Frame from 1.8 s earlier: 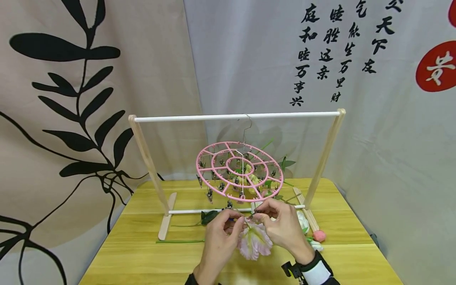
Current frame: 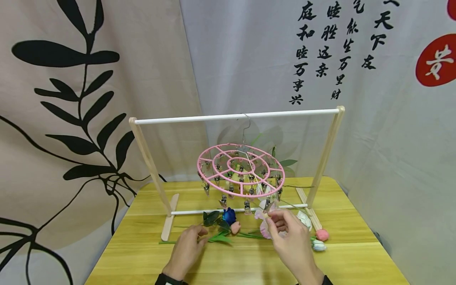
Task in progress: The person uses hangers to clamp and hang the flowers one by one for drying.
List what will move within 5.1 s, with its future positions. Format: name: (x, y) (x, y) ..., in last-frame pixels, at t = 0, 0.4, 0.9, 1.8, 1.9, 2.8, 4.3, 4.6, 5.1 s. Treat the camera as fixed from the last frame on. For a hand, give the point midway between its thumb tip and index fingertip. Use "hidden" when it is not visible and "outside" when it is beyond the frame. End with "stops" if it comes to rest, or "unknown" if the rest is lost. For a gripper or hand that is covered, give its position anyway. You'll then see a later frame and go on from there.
peach tulip: (235, 227) (235, 227) (235, 227) (238, 236) (240, 236) (253, 249) (268, 240) stops
left hand: (205, 237) (200, 243) (201, 242) (224, 238) (224, 238) (225, 223) (244, 217) (245, 215) (248, 214)
right hand: (264, 218) (238, 240) (225, 242) (228, 237) (231, 235) (269, 208) (258, 207) stops

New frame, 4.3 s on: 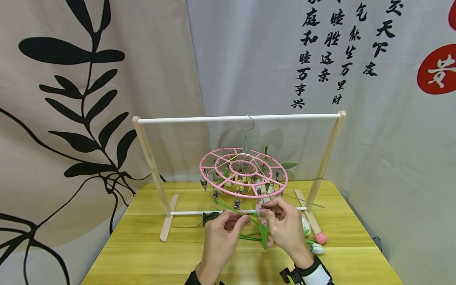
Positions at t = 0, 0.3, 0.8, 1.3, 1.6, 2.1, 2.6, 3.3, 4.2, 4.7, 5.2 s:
peach tulip: (269, 241) (269, 241) (271, 239) (271, 237) (272, 235) (277, 229) (284, 219) stops
blue rose: (229, 217) (229, 217) (229, 217) (229, 217) (229, 217) (229, 217) (229, 217) (229, 218) (263, 231) (256, 232) (253, 238)
left hand: (245, 218) (246, 216) (249, 215) (250, 214) (249, 219) (221, 227) (195, 225) (192, 232) (217, 233) (219, 228) (231, 233)
right hand: (260, 208) (258, 209) (258, 209) (257, 210) (260, 206) (270, 200) (282, 214) (249, 242) (227, 235) (232, 234) (231, 230)

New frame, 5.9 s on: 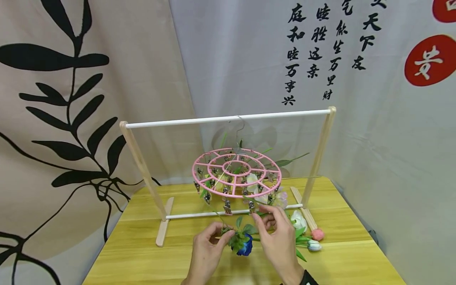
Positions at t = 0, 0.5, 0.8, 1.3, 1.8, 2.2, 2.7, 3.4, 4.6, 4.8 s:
blue rose: (244, 245) (246, 253) (248, 252) (248, 249) (251, 247) (252, 246) (255, 237) (266, 231) (270, 224) (270, 224)
light blue tulip: (314, 245) (314, 245) (314, 245) (314, 245) (314, 245) (314, 245) (314, 245) (314, 245) (305, 255) (300, 257)
left hand: (231, 231) (235, 230) (237, 230) (238, 227) (243, 224) (243, 224) (240, 229) (240, 239) (231, 242) (227, 243)
right hand: (252, 212) (243, 206) (241, 207) (241, 211) (241, 210) (242, 208) (246, 207) (264, 203) (258, 245) (256, 247)

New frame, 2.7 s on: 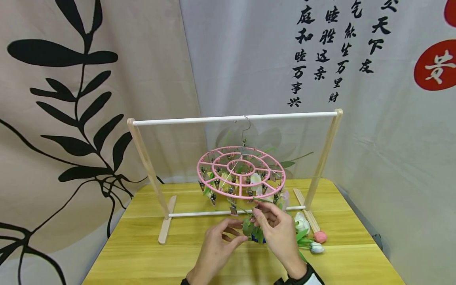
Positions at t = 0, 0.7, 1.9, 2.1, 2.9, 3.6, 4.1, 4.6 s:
blue rose: (259, 237) (270, 234) (275, 226) stops
light blue tulip: (316, 248) (316, 248) (309, 256) (304, 258) (258, 258) (243, 251) (243, 250) (247, 248)
left hand: (243, 229) (243, 238) (234, 242) (231, 242) (241, 246) (232, 236) (234, 234) (239, 231)
right hand: (251, 207) (268, 204) (261, 246) (259, 247) (235, 240) (234, 212) (237, 207) (244, 209)

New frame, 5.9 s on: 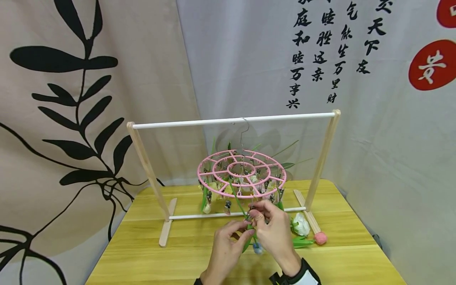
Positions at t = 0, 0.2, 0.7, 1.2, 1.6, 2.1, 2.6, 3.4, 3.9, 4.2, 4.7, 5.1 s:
light blue tulip: (258, 248) (258, 247) (259, 246) (254, 238) (254, 238) (254, 238) (254, 238) hidden hidden hidden hidden hidden
pink tulip: (320, 238) (320, 238) (320, 238) (320, 238) (320, 238) (320, 238) (311, 246) (260, 254) (248, 260) (238, 266) (237, 269) (235, 266)
left hand: (253, 228) (252, 228) (250, 228) (242, 234) (238, 241) (231, 251) (222, 249) (245, 249) (232, 246) (223, 246) (216, 244) (214, 237)
right hand: (247, 210) (246, 209) (248, 207) (265, 226) (270, 243) (269, 253) (262, 254) (230, 243) (215, 229) (204, 214) (208, 212) (218, 215)

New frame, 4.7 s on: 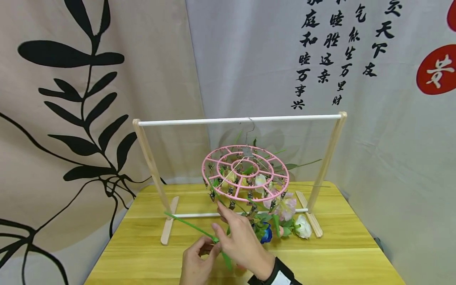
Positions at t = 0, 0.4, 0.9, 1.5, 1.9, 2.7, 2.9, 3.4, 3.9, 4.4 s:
pink tulip: (240, 269) (238, 266) (239, 261) (248, 255) (252, 251) (258, 245) (259, 246) (262, 243) (264, 239) (261, 239)
left hand: (218, 243) (217, 237) (222, 235) (235, 230) (243, 228) (251, 223) (252, 224) (254, 222) (247, 226) (240, 237)
right hand: (212, 211) (221, 215) (236, 214) (246, 210) (248, 209) (254, 209) (254, 210) (252, 208) (259, 209) (284, 228)

